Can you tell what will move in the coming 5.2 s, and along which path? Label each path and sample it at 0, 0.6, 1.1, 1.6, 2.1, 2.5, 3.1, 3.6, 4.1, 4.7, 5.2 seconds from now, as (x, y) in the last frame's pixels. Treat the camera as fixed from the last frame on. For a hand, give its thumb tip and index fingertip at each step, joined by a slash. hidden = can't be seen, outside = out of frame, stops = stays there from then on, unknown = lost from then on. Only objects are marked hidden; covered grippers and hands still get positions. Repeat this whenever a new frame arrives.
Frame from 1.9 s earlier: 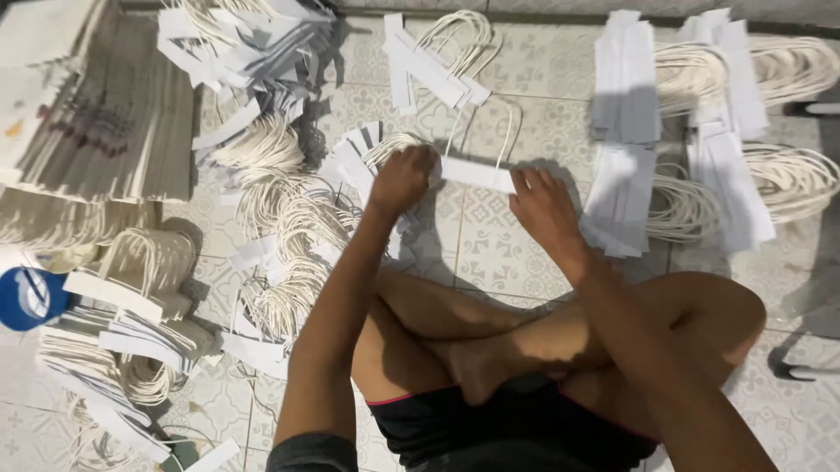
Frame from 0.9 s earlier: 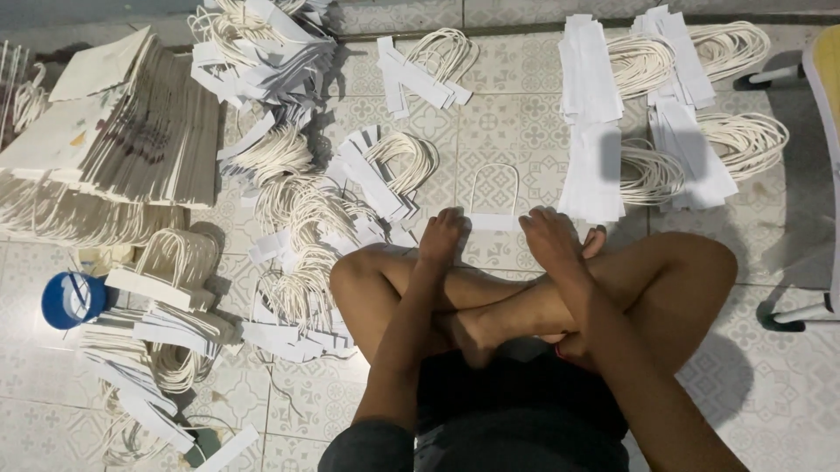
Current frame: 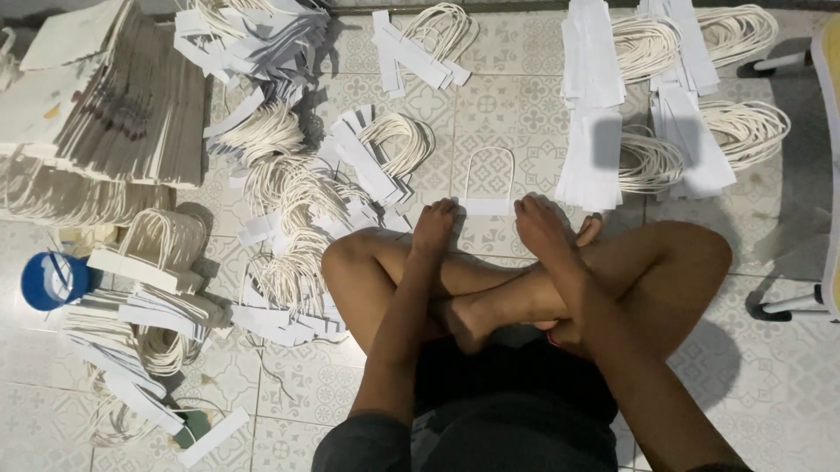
left hand: (448, 224)/(456, 209) (460, 215)/(464, 203) (460, 211)/(463, 204) (456, 215)/(459, 205) (454, 221)/(456, 209) (455, 220)/(456, 208) (458, 214)/(459, 207) (462, 208)/(463, 201) (461, 210)/(464, 201) stops
right hand: (519, 217)/(519, 206) (462, 213)/(460, 199) (458, 212)/(463, 204) (471, 204)/(476, 199) (521, 204)/(526, 204) (519, 204)/(526, 209) (514, 200)/(518, 197) (473, 208)/(466, 191) (458, 202)/(456, 192) (496, 200)/(499, 202) (522, 199)/(528, 208)

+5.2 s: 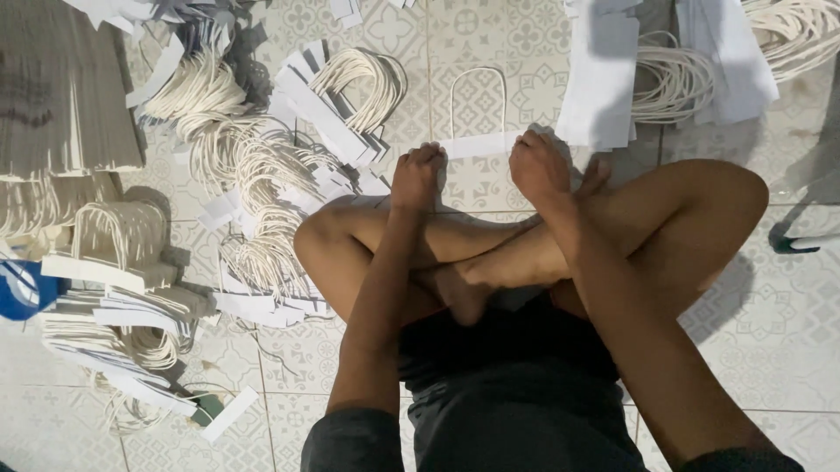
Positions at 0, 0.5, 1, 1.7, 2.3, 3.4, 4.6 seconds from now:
left hand: (442, 167)/(443, 154) (439, 168)/(441, 158) (442, 161)/(445, 152) (447, 155)/(450, 150) (445, 159)/(448, 151) (441, 163)/(442, 159) (463, 154)/(464, 138)
right hand: (514, 143)/(522, 151) (511, 145)/(520, 152) (457, 157)/(461, 145) (449, 159)/(444, 142) (447, 159)/(444, 144) (514, 160)/(515, 144) (512, 164)/(517, 142)

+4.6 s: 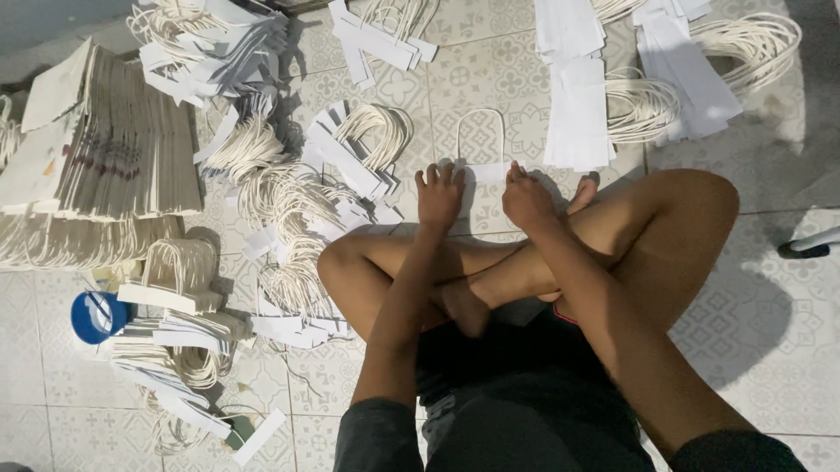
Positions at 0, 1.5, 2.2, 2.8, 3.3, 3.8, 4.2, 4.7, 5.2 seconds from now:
left hand: (460, 185)/(460, 171) (504, 206)/(497, 174) (513, 206)/(498, 174) (508, 199)/(495, 168) (509, 203)/(495, 173) (514, 207)/(498, 171) (513, 198)/(497, 166) (509, 204)/(496, 170) (515, 208)/(498, 169)
right hand: (506, 191)/(511, 173) (495, 172)/(500, 151) (489, 143)/(488, 125) (480, 124)/(483, 103) (485, 127)/(484, 109) (494, 167)/(496, 144) (491, 180)/(494, 157) (489, 183)/(496, 160) (491, 167)/(496, 146)

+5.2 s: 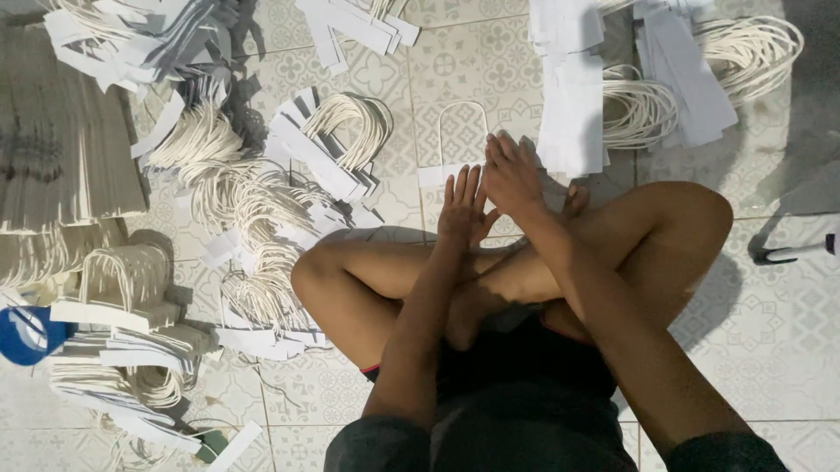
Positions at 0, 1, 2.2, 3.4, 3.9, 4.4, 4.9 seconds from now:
right hand: (481, 171)/(486, 148) (473, 120)/(477, 104) (489, 179)/(490, 156) (482, 154)/(483, 133) (480, 135)/(479, 111) (477, 130)/(478, 107) (483, 169)/(489, 140)

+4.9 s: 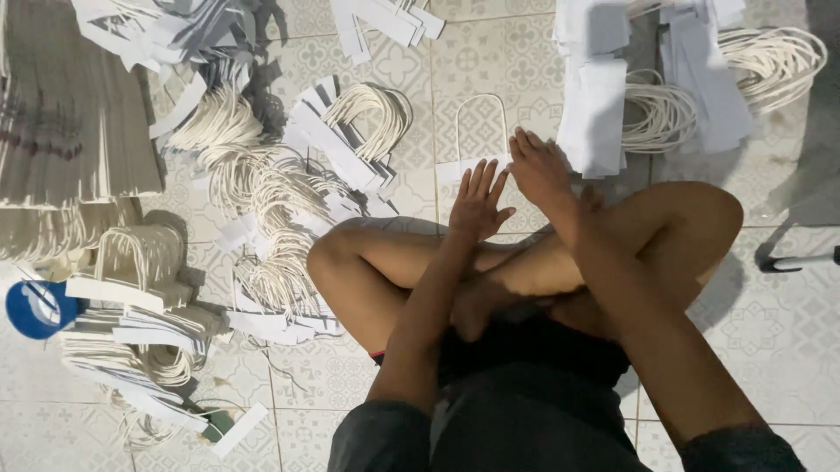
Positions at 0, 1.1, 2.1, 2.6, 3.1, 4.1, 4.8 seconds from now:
white paper bag handle with cord loop: (480, 167) (478, 174) (477, 140) (611, 92) (604, 104) (605, 97) (630, 95)
left hand: (516, 210)/(507, 170) (449, 194)/(445, 184) (442, 134)/(451, 113) (618, 47)/(635, 49) (617, 58)/(642, 57) (591, 63)/(623, 56) unknown
right hand: (501, 165)/(509, 137) (520, 176)/(515, 163) (522, 163)/(526, 147) (623, 138)/(632, 120) (620, 140)/(638, 119) (594, 126)/(613, 108) (423, 37)/(422, 6)

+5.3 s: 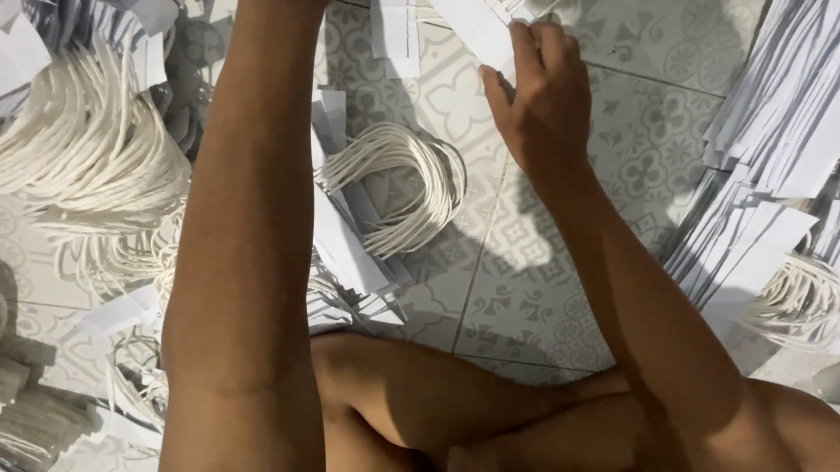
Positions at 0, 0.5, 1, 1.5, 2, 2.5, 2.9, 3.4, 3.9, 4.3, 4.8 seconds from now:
white paper bag handle with cord loop: (475, 26) (448, 56) (514, 309) (511, 346) (510, 319) (510, 319) (511, 327) (519, 330) (513, 316) (514, 311) (506, 311)
right hand: (487, 68)/(516, 24) (502, 130)/(531, 94) (578, 361)/(589, 330) (567, 373)/(560, 353) (562, 348)/(558, 333) (563, 355)/(559, 335) (556, 366)/(559, 342) (491, 387)/(490, 357) (454, 355)/(466, 321) (460, 345)/(468, 313) (512, 342)/(520, 314)

